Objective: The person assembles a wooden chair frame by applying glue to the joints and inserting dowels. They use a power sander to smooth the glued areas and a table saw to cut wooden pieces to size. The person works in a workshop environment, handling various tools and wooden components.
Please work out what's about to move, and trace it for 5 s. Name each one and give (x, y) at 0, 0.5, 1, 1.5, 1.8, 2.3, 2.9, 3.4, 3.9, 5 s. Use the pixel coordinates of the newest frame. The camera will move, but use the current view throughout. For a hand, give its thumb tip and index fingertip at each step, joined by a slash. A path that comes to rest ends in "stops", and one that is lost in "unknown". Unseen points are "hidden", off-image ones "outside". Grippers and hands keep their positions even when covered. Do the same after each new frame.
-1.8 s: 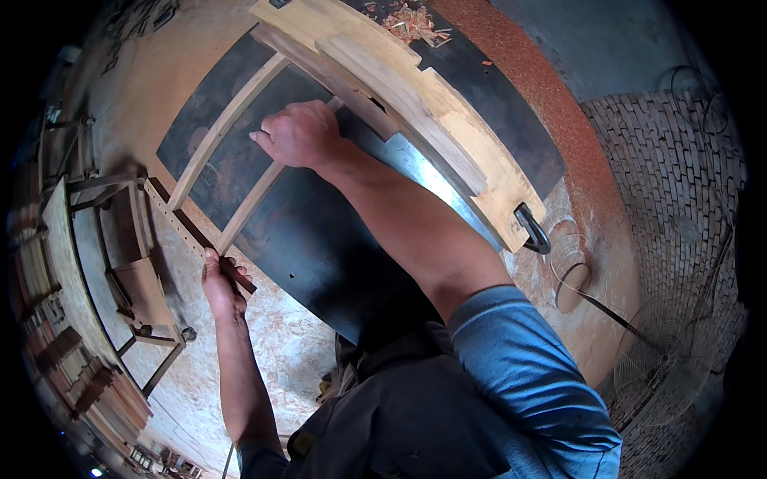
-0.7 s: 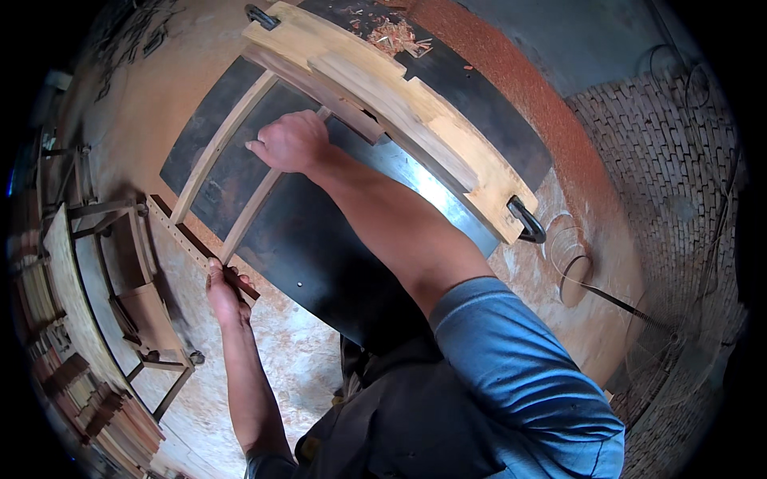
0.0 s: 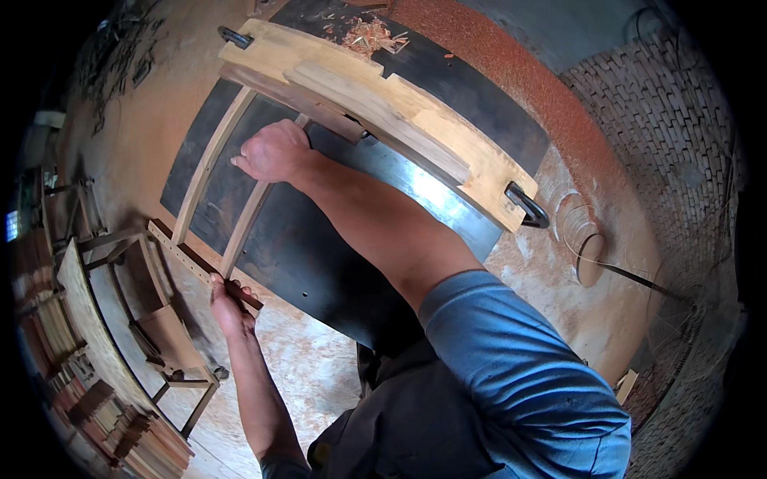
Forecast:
brown wooden chair-back frame: (235, 186) (228, 185) (218, 231) (281, 397) (307, 419) (318, 419) (354, 413) (402, 412) (424, 423) outside
left hand: (211, 274)/(228, 280) (205, 267)/(221, 274) (202, 327)/(222, 332) (328, 408)/(346, 401) (355, 408)/(373, 401) (360, 418)/(339, 405) (393, 410)/(387, 409) (435, 412)/(427, 411) (454, 405)/(449, 407) outside
right hand: (240, 164)/(257, 163) (233, 159)/(251, 157) (251, 247)/(255, 235) (267, 417)/(257, 403) (294, 442)/(286, 432) (324, 448)/(322, 440) (373, 444)/(368, 437) (427, 431)/(417, 425) (434, 439)/(431, 430) outside

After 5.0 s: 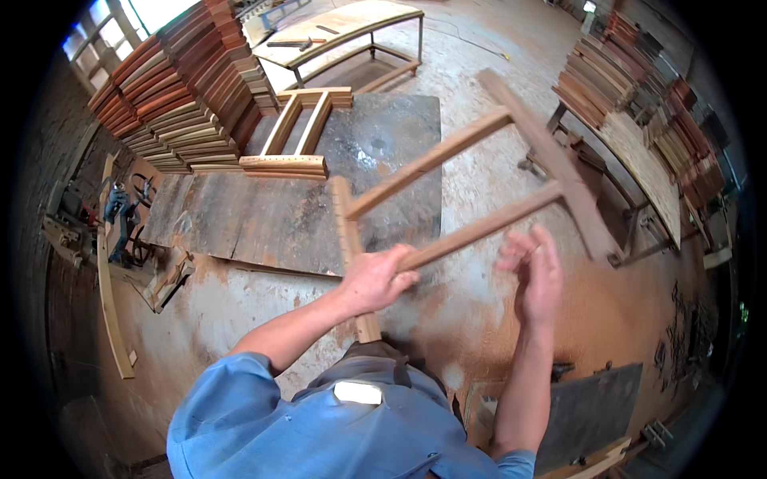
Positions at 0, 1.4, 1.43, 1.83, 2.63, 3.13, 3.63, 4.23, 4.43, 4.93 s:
brown wooden chair-back frame: (455, 198) (290, 128) (291, 128) (311, 119) (311, 119) hidden hidden hidden hidden hidden
wooden chair-back frame with reddish rail: hidden hidden hidden hidden (622, 61) (618, 55) (624, 60) (668, 195) (663, 264) (607, 380)
left hand: (414, 276)/(410, 252) (294, 150)/(282, 149) (294, 152)/(282, 149) (326, 161)/(318, 145) (555, 127)/(556, 113) (597, 69)/(603, 57) (605, 78)/(607, 73) (610, 152)/(614, 154) (622, 204)/(626, 210) (593, 313)/(586, 315)
right hand: (532, 249)/(526, 229) (480, 309)/(476, 312) (479, 309)/(474, 313) (484, 286)/(481, 292) (568, 299)/(565, 301) (569, 280)/(566, 280) (572, 279)/(568, 277) (653, 215)/(647, 205) (642, 278)/(634, 271) (560, 394)/(562, 381)

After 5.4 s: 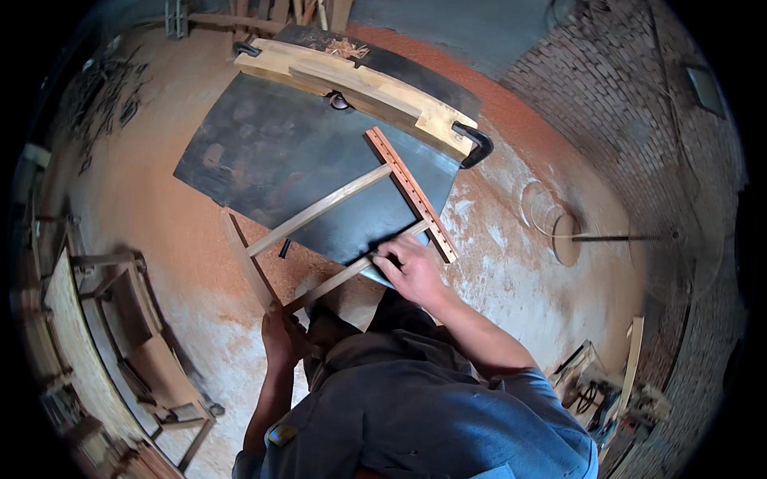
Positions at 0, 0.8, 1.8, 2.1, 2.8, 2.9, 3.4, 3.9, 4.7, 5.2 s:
wooden chair-back frame with reddish rail: (340, 236) (394, 202) (362, 177) (351, 170) (318, 155) (312, 154) (291, 144) (269, 139) (249, 133) (241, 136)
left hand: (272, 304)/(288, 315) (343, 312)/(360, 313) (311, 302)/(332, 305) (301, 296)/(322, 300) (270, 279)/(294, 284) (265, 277)/(289, 281) (242, 267)/(265, 269) (223, 254)/(247, 257) (205, 239)/(226, 241) (199, 232)/(223, 239)
right hand: (376, 259)/(382, 252) (389, 197)/(404, 196) (357, 182)/(374, 184) (345, 178)/(365, 178) (314, 165)/(331, 165) (309, 165)/(325, 164) (287, 153)/(303, 153) (267, 146)/(282, 146) (245, 134)/(260, 135) (241, 129)/(256, 133)

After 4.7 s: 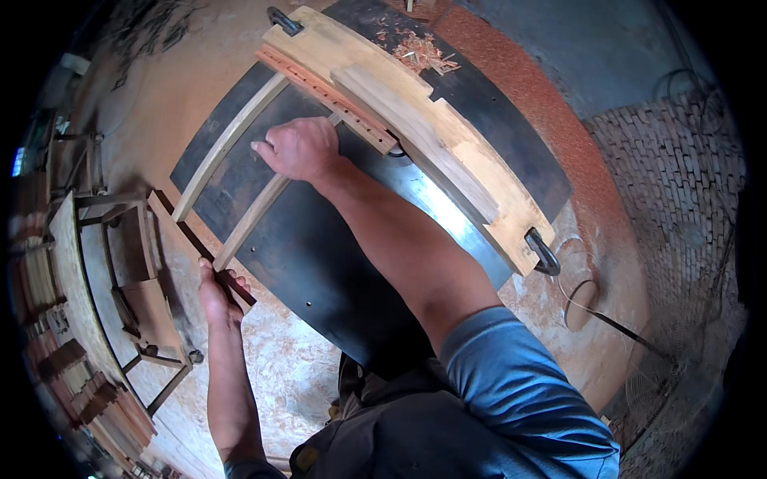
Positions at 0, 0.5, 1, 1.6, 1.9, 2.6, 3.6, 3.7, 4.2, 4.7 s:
wooden chair-back frame with reddish rail: (253, 169) (246, 163) (240, 273) (256, 322) (307, 306) (373, 276) (254, 168) (246, 166) (179, 202) (348, 298)
left hand: (199, 259)/(222, 264) (193, 250)/(220, 261) (236, 347)/(266, 351) (293, 355)/(312, 359) (281, 372)/(311, 372) (316, 356)/(336, 356) (204, 248)/(231, 255) (201, 246)/(226, 255) (127, 318)/(157, 278) (304, 368)/(302, 366)
right hand: (256, 147)/(279, 148) (252, 139)/(274, 142) (239, 333)/(241, 326) (226, 387)/(238, 391) (312, 372)/(319, 357) (401, 267)/(421, 269) (265, 152)/(288, 145) (254, 172)/(271, 151) (192, 240)/(185, 223) (389, 312)/(381, 311)

